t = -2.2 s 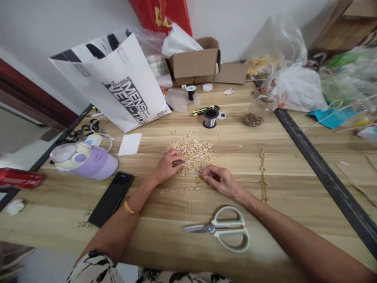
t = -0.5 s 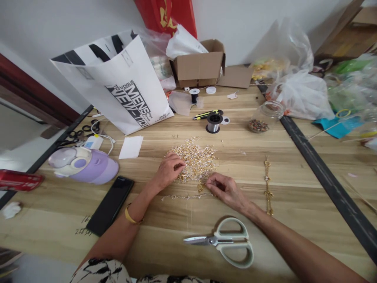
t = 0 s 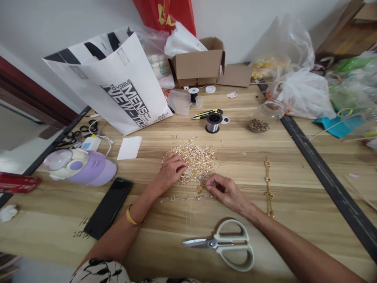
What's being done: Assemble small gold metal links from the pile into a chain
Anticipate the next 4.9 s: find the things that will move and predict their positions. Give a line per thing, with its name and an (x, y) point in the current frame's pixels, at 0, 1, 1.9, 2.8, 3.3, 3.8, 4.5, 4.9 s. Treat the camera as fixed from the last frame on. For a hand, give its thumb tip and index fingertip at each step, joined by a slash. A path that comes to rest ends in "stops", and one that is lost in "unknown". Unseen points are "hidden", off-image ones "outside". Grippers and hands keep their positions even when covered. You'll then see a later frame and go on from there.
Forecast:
left hand: (187, 167)/(187, 169) (189, 175)/(188, 174) (187, 168)/(190, 166) (188, 170)/(186, 173) (184, 166)/(183, 171) (178, 166)/(178, 167) stops

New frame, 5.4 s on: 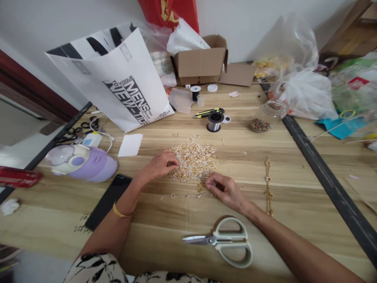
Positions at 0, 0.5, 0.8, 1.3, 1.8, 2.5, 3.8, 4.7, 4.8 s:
small gold metal link: hidden hidden (178, 163) (196, 171) (202, 177) (203, 176) (205, 181) stops
left hand: (179, 166)/(177, 168) (178, 166)/(176, 169) (178, 163)/(178, 165) (196, 173)/(196, 172) (202, 181)/(201, 178) (202, 180)/(205, 177) (204, 185)/(204, 183) stops

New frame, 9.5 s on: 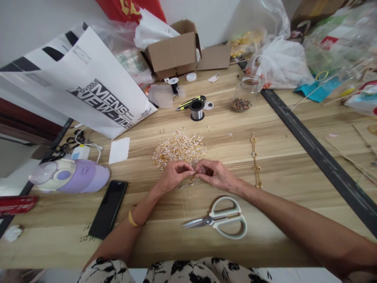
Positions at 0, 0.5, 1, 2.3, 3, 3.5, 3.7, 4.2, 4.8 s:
left hand: (196, 174)/(194, 173) (195, 173)/(193, 173) (196, 174)/(194, 175) (195, 172)/(194, 172) (200, 177)/(199, 176) (201, 176)/(201, 177) (200, 175)/(199, 177) (197, 172)/(197, 171) (196, 171)/(195, 169)
right hand: (196, 177)/(197, 175) (197, 176)/(197, 174) (196, 176)/(198, 175) (197, 173)/(196, 174) (198, 168)/(199, 171) (198, 168)/(199, 171) (198, 167)/(199, 170) (198, 169)/(198, 170) (198, 166)/(198, 168)

